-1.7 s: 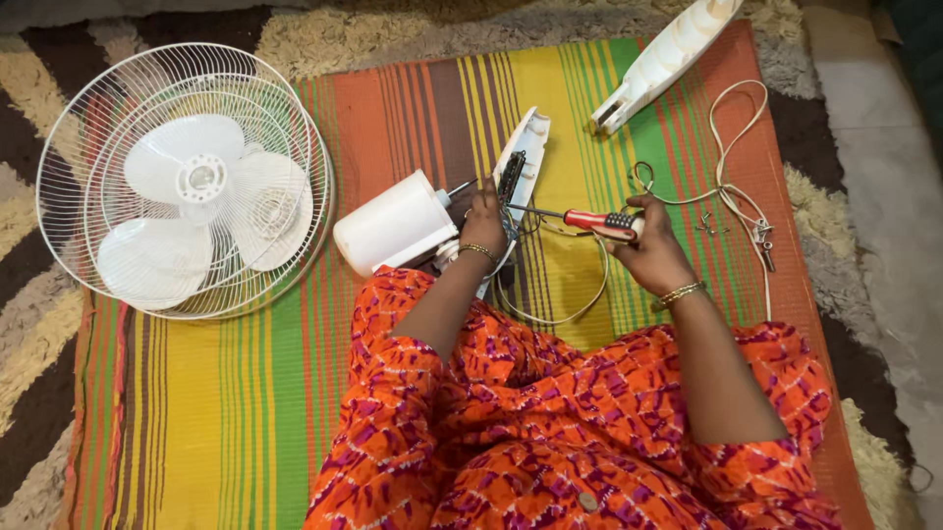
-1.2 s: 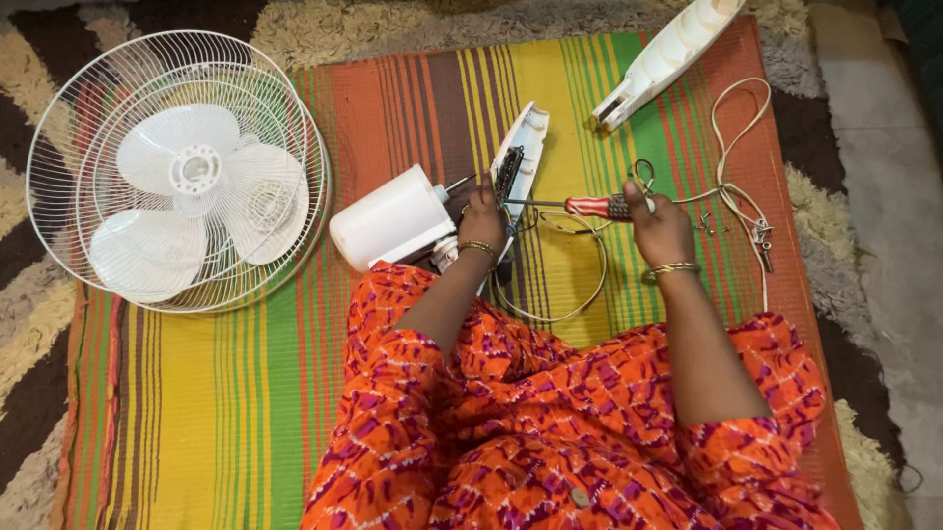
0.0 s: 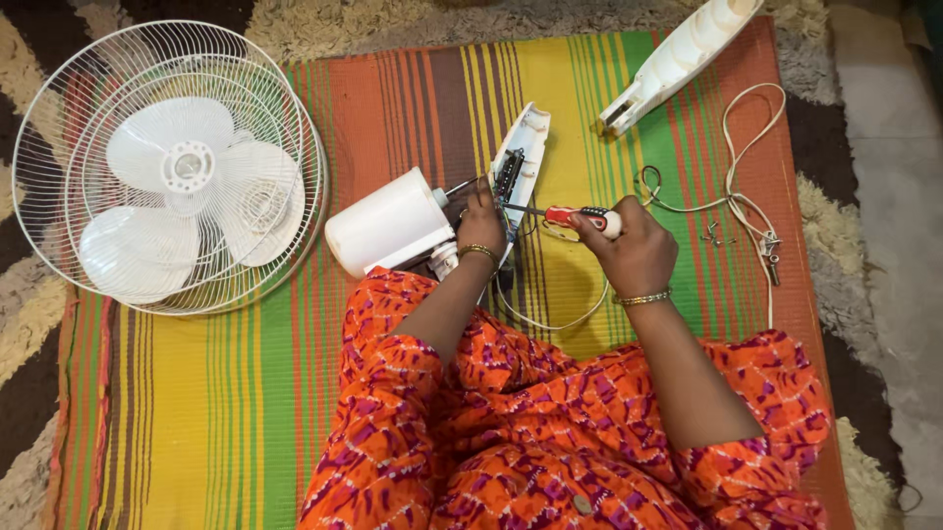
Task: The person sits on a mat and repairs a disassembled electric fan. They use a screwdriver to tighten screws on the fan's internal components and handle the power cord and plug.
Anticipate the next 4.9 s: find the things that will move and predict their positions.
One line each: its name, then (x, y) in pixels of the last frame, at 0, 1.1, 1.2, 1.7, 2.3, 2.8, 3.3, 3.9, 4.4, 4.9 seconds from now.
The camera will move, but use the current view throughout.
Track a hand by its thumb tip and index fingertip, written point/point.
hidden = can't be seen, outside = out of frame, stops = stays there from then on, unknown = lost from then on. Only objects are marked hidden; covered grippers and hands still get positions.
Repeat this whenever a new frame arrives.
red-handled screwdriver: (563, 216) (566, 211) (569, 215) (565, 213) (564, 215) (561, 218) (579, 211) (574, 222) (666, 171) (665, 177)
white fan housing half with switches and wiring: (514, 188) (515, 187) (515, 189) (515, 186) (519, 188) (519, 191) (517, 192) (518, 187) (535, 192) (540, 196)
left hand: (488, 221)/(478, 176) (494, 215)/(479, 178) (493, 216)/(479, 176) (491, 216)/(478, 175) (493, 216)/(483, 174) (499, 206)/(487, 173) (495, 206)/(487, 171) (496, 203)/(486, 165) (512, 203)/(508, 182) (514, 203)/(512, 181)
right hand: (577, 223)/(613, 217) (576, 227)/(612, 212) (577, 225)/(621, 218) (571, 229)/(609, 204) (576, 233)/(605, 210) (578, 251)/(592, 220) (591, 225)/(632, 195) (573, 240)/(610, 230) (717, 187)/(720, 195) (713, 198)/(716, 202)

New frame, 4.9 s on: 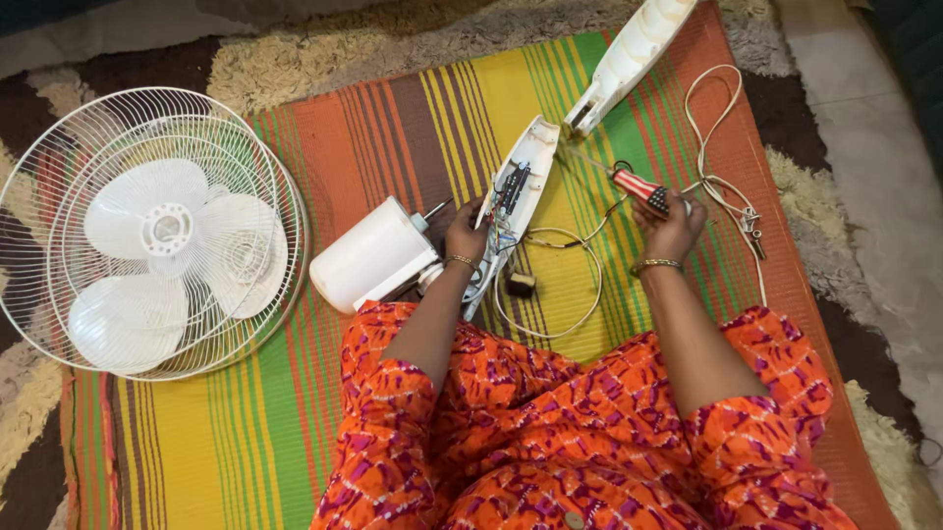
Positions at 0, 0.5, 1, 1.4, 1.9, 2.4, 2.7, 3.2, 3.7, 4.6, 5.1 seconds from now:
red-handled screwdriver: (625, 180) (597, 201) stops
small black capacitor: (520, 284) (520, 284) (518, 279) (524, 262) (511, 266) (521, 242) (528, 245) (534, 249) (538, 252) (551, 234) (575, 194)
left hand: (488, 220)/(483, 199) (495, 224)/(489, 205) (501, 246)/(487, 225) (491, 262)/(482, 255) (484, 255)/(485, 233) (482, 245)/(476, 231) (481, 236)/(482, 240) (483, 237)/(471, 225) (468, 207)/(457, 200) (482, 227)/(472, 201) (508, 240)/(506, 231)
right hand: (677, 191)/(682, 193) (615, 212)/(643, 197) (525, 295)/(532, 264) (523, 272)/(526, 260) (519, 254)/(514, 266) (532, 244)/(527, 245) (529, 246)/(526, 241) (538, 254)/(539, 242) (541, 265)/(542, 251) (556, 232)/(558, 226) (586, 199)/(592, 193)

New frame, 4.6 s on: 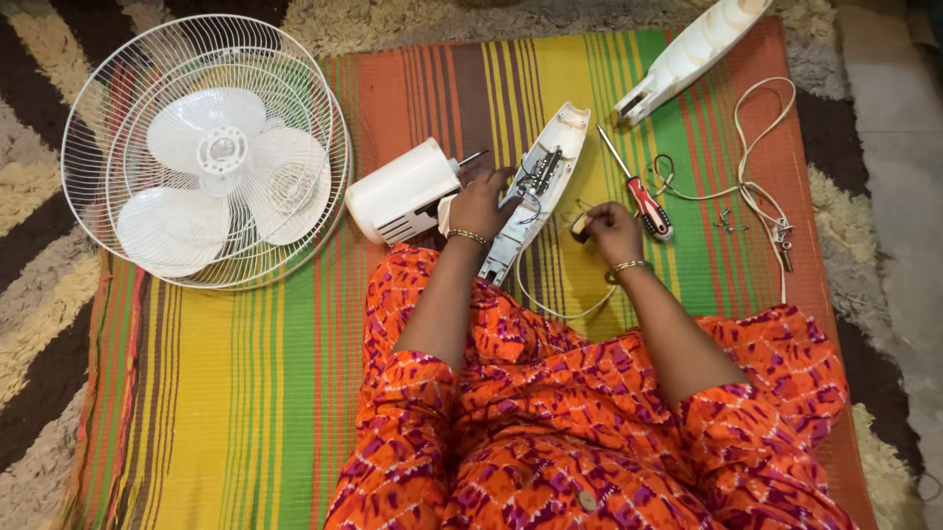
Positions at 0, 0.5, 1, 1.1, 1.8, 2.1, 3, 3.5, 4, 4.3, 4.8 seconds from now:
white fan housing half with switches and wiring: (535, 188) (545, 185) (545, 198) (547, 202) (561, 211) (563, 204) (558, 212) (558, 212) (554, 213) (551, 215) (548, 218)
small black capacitor: (582, 225) (615, 187) (634, 177) (633, 177) (623, 179) (612, 190) (566, 237) (567, 231) (557, 233) (554, 241) (552, 243)
white power cord: (604, 300) (604, 300) (633, 307) (635, 315) stops
left hand: (519, 199)/(514, 171) (542, 216)/(542, 208) (530, 237)/(506, 223) (529, 235)/(513, 228) (564, 247)/(555, 247) (584, 224)/(576, 216) (557, 239)/(558, 233) (563, 230)/(541, 246) (557, 224)/(547, 238) (557, 258)/(540, 238) (547, 262)/(540, 232)
right hand: (589, 221)/(592, 216) (627, 191)/(634, 186) (643, 184)/(651, 179) (642, 184)/(650, 179) (631, 186)/(639, 182) (625, 194)/(629, 190) (577, 245)/(579, 231) (574, 241)/(570, 224) (571, 241)/(570, 228) (571, 250)/(569, 227) (558, 262)/(558, 225)

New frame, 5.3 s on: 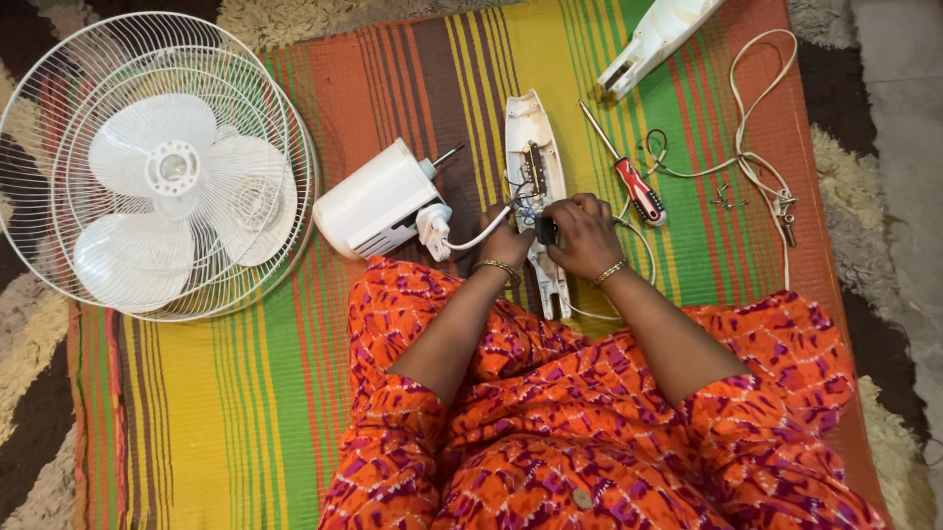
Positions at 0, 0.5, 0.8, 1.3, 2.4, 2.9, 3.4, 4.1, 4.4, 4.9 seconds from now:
small black capacitor: (547, 231) (549, 236) (550, 233) (538, 224) (533, 208) stops
white power cord: (650, 256) (650, 256) (650, 256) (650, 256) (650, 256) (596, 219) (622, 256) (612, 264) (602, 283) (614, 312)
left hand: (531, 230)/(508, 209) (541, 230)/(505, 205) (544, 234)/(523, 212) (554, 239)/(523, 219) (552, 219)/(517, 207) (551, 217)/(515, 213) (553, 217)/(516, 212) (552, 216)/(515, 213) (551, 215)/(516, 217) (545, 215)/(515, 211)
right hand: (552, 247)/(547, 212) (553, 254)/(549, 216) (557, 252)/(550, 217) (564, 244)/(564, 204) (569, 233)/(566, 195) (587, 229)/(582, 215) (618, 270)/(610, 263) (568, 282)/(592, 280) (570, 287)/(584, 269) (561, 221)/(574, 215)

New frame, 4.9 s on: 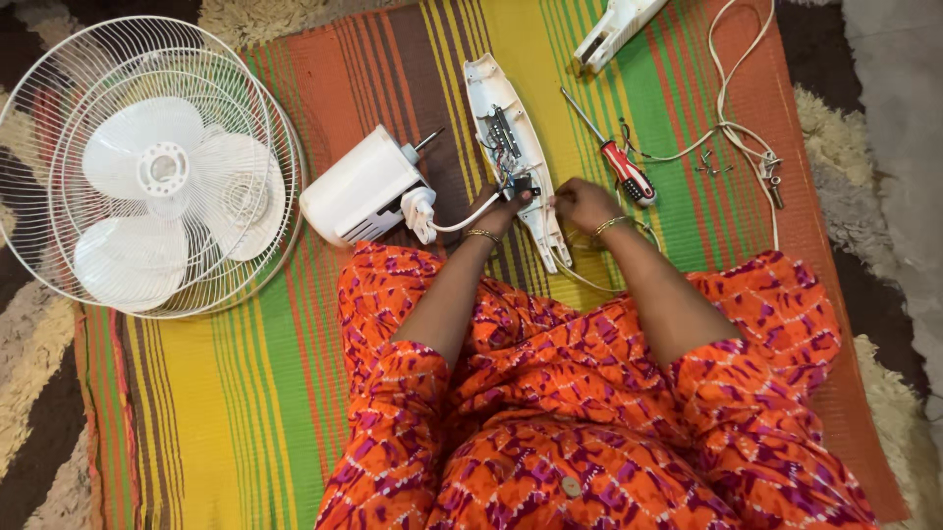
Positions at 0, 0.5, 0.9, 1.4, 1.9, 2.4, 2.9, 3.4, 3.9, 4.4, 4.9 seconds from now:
white fan housing half with switches and wiring: (517, 163) (521, 158) (518, 159) (524, 130) (545, 117) (539, 137) (512, 149) (530, 150) (523, 156) (518, 164) (511, 163)
small black capacitor: (520, 185) (522, 180) (521, 179) (520, 162) (528, 156) (529, 168) (516, 182) (540, 187) (530, 194) (542, 190) (543, 187)
white power cord: (597, 289) (596, 288) (596, 288) (596, 288) (596, 288) (561, 270) (573, 201) (658, 118) (627, 165) (618, 149) (669, 138)
white fan motor: (362, 187) (362, 187) (366, 184) (367, 185) (385, 190) (373, 191) stops
left hand: (532, 195)/(503, 193) (526, 204)/(496, 198) (481, 200)/(456, 172) (487, 200)/(481, 201) (508, 191)/(504, 198) (508, 184)/(503, 188) (479, 170)/(490, 179) (485, 174)/(484, 179) (497, 168)/(497, 178) (492, 164)/(487, 156) (480, 162)/(486, 167)
right hand: (548, 200)/(561, 194) (543, 208)/(547, 200) (544, 203)/(544, 206) (533, 198)/(533, 191) (531, 196)/(538, 185) (523, 255)/(552, 247) (575, 212)/(582, 213) (666, 125)/(663, 139) (635, 177)/(640, 177) (637, 159)/(636, 125) (542, 194)/(557, 187)

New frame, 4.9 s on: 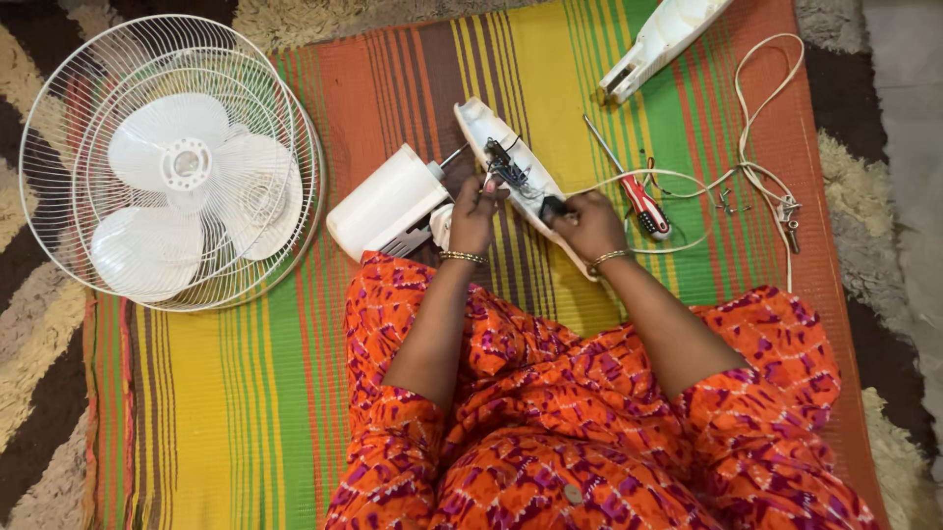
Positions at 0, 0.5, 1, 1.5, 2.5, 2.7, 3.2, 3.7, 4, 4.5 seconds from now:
white fan housing half with switches and wiring: (523, 184) (535, 191) (525, 181) (516, 186) (529, 177) (529, 176) (523, 174) (527, 172) (537, 174) (546, 172)
small black capacitor: (553, 211) (611, 146) (623, 129) (637, 115) (576, 177) (571, 180) (546, 194) (554, 203) (574, 201) (584, 195)
white power cord: (678, 175) (678, 175) (685, 188) (581, 196) (517, 215) (523, 233) (499, 274) (490, 268) (483, 257) (464, 194)
left hand: (493, 181)/(498, 186) (503, 188)/(487, 183) (595, 218)/(583, 168) (550, 217)/(551, 214) (500, 213)/(502, 212) (498, 216)/(502, 210) (488, 205)/(489, 200) (467, 180)/(469, 178) (460, 154)/(468, 157) (419, 113)/(421, 96)
right hand: (551, 218)/(567, 212) (607, 159)/(619, 152) (618, 136)/(633, 128) (633, 127)/(642, 123) (575, 179)/(580, 168) (569, 184)/(579, 166) (541, 210)/(555, 175) (543, 223)/(565, 202) (592, 215)/(596, 208) (597, 200)/(598, 185)

